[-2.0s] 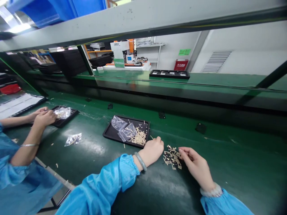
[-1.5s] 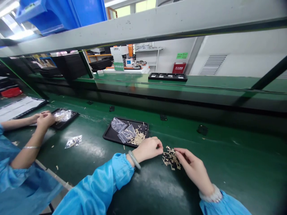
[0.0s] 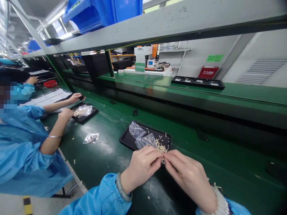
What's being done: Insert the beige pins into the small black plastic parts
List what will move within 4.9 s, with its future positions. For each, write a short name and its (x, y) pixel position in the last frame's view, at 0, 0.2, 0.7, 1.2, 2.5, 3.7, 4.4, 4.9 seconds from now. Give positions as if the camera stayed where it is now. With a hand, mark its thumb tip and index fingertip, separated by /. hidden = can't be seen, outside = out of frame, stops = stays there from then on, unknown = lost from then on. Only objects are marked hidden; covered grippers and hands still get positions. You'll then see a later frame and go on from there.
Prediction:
small black plastic part: (113, 102) (113, 102) (113, 102) (113, 102) (113, 102) (113, 102) (113, 102) (125, 100)
small beige flex strip: (163, 155) (164, 155) (165, 147) (162, 152) (163, 156) (164, 153) (165, 158) (172, 169)
left hand: (160, 158)/(165, 159) (160, 157)/(164, 160) (157, 148)/(156, 152) (161, 152)/(162, 157) (160, 156)/(163, 158) (158, 154)/(159, 159) (160, 156)/(161, 160) (131, 109)/(130, 106)
right hand: (167, 159)/(161, 158) (168, 158)/(164, 160) (171, 151)/(166, 148) (166, 156)/(162, 153) (167, 158)/(162, 157) (166, 154)/(162, 156) (166, 158)/(169, 165) unknown

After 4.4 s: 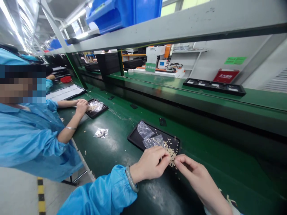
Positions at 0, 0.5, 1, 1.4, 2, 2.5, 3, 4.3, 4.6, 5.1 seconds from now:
small black plastic part: (134, 106) (138, 101) (139, 98) (215, 192) (191, 188) (185, 185) (187, 185) (182, 183) (182, 184) (180, 180)
small beige flex strip: (174, 160) (182, 171) (193, 187) (206, 205) (179, 191) (175, 191) (176, 190) (178, 192) (178, 194) (176, 184)
left hand: (168, 157)/(169, 161) (139, 108)/(138, 105) (138, 99)/(138, 98) (182, 180)/(190, 183) (177, 166)/(176, 162) (176, 165)/(175, 164) (175, 162)/(175, 165) (168, 160)/(171, 165) (168, 162)/(172, 167) (167, 161)/(171, 164)

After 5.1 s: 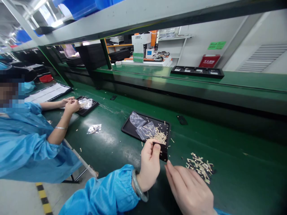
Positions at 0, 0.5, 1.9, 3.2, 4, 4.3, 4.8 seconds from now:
left hand: (157, 142)/(161, 145) (155, 137)/(156, 142) (156, 139)/(158, 143) (156, 141)/(156, 144) (155, 141)/(156, 144) (153, 143)/(157, 146) (154, 136)/(155, 140)
right hand: (169, 169)/(166, 165) (169, 169)/(169, 163) (171, 164)/(166, 165) (171, 164)/(168, 170) (171, 167)/(169, 168) (170, 170)/(168, 171) (172, 179)/(166, 177)

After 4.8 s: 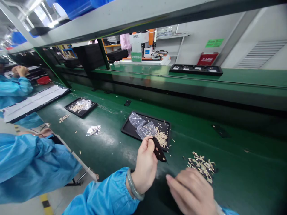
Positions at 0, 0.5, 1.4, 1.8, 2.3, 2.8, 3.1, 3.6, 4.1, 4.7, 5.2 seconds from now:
small black plastic part: (159, 150) (169, 157) (173, 161) (173, 162) (173, 164) (174, 165) (173, 158) (217, 123) stops
small beige flex strip: hidden hidden hidden hidden hidden hidden hidden hidden hidden (183, 161) (174, 154)
left hand: (154, 137)/(155, 140) (163, 143)/(168, 145) (171, 156)/(175, 159) (171, 157)/(178, 161) (171, 159)/(177, 165) (171, 159)/(175, 165) (168, 153)/(174, 157) (171, 158)/(175, 154) (186, 160)/(182, 156) (182, 159)/(182, 161) (171, 153)/(172, 157)
right hand: (173, 179)/(167, 178) (178, 164)/(170, 159) (178, 164)/(181, 171) (177, 165)/(182, 175) (176, 169)/(182, 176) (175, 169)/(182, 176) (179, 154)/(173, 158) (207, 125)/(204, 126) (217, 155)/(210, 151) (186, 164)/(185, 170) (175, 156)/(175, 160)

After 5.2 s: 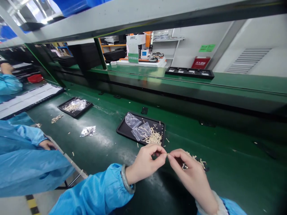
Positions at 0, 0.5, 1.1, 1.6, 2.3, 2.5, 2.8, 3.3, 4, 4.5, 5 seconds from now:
small black plastic part: (117, 96) (117, 96) (117, 96) (117, 96) (117, 96) (117, 96) (117, 96) (117, 96) (117, 96) (128, 95) (134, 94)
small beige flex strip: (168, 154) (160, 147) (162, 137) (155, 142) (155, 144) (156, 144) (157, 143) (160, 137) (162, 147) (166, 157) (171, 169)
left hand: (165, 154)/(166, 157) (157, 148)/(161, 151) (152, 137)/(151, 141) (154, 139)/(154, 143) (154, 145)/(158, 146) (154, 145)/(157, 145) (154, 143)/(156, 145) (152, 139)/(152, 142) (154, 138)/(156, 139) (134, 102)/(134, 99) (130, 98)/(132, 94)
right hand: (169, 157)/(169, 161) (163, 152)/(159, 150) (165, 137)/(163, 136) (158, 144)/(156, 143) (158, 145)/(157, 146) (158, 145)/(157, 146) (161, 143)/(159, 146) (163, 140)/(159, 139) (163, 146)/(165, 152) unknown

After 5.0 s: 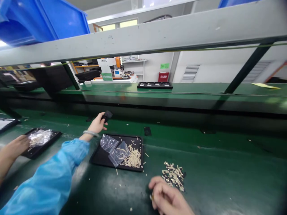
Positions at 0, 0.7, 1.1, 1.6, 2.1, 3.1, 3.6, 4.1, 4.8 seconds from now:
small black plastic part: (107, 116) outside outside outside outside outside hidden outside outside
small beige flex strip: (151, 196) (150, 191) (137, 200) (137, 201) (137, 200) (137, 201) (137, 200) (139, 197) (140, 199)
left hand: (104, 120)/(107, 115) (135, 170)/(137, 166) (131, 173)/(132, 166) (130, 175)/(133, 166) (131, 176)/(133, 166) (131, 177)/(133, 166) (131, 174)/(131, 170) (129, 172)/(129, 171) (126, 177)/(127, 175)
right hand: (153, 196)/(156, 208) (148, 189)/(153, 201) (136, 195)/(141, 208) (137, 197)/(140, 208) (137, 197)/(140, 207) (137, 200)/(141, 210) (138, 199)/(141, 209) (141, 197)/(141, 204) (143, 201)/(143, 206)

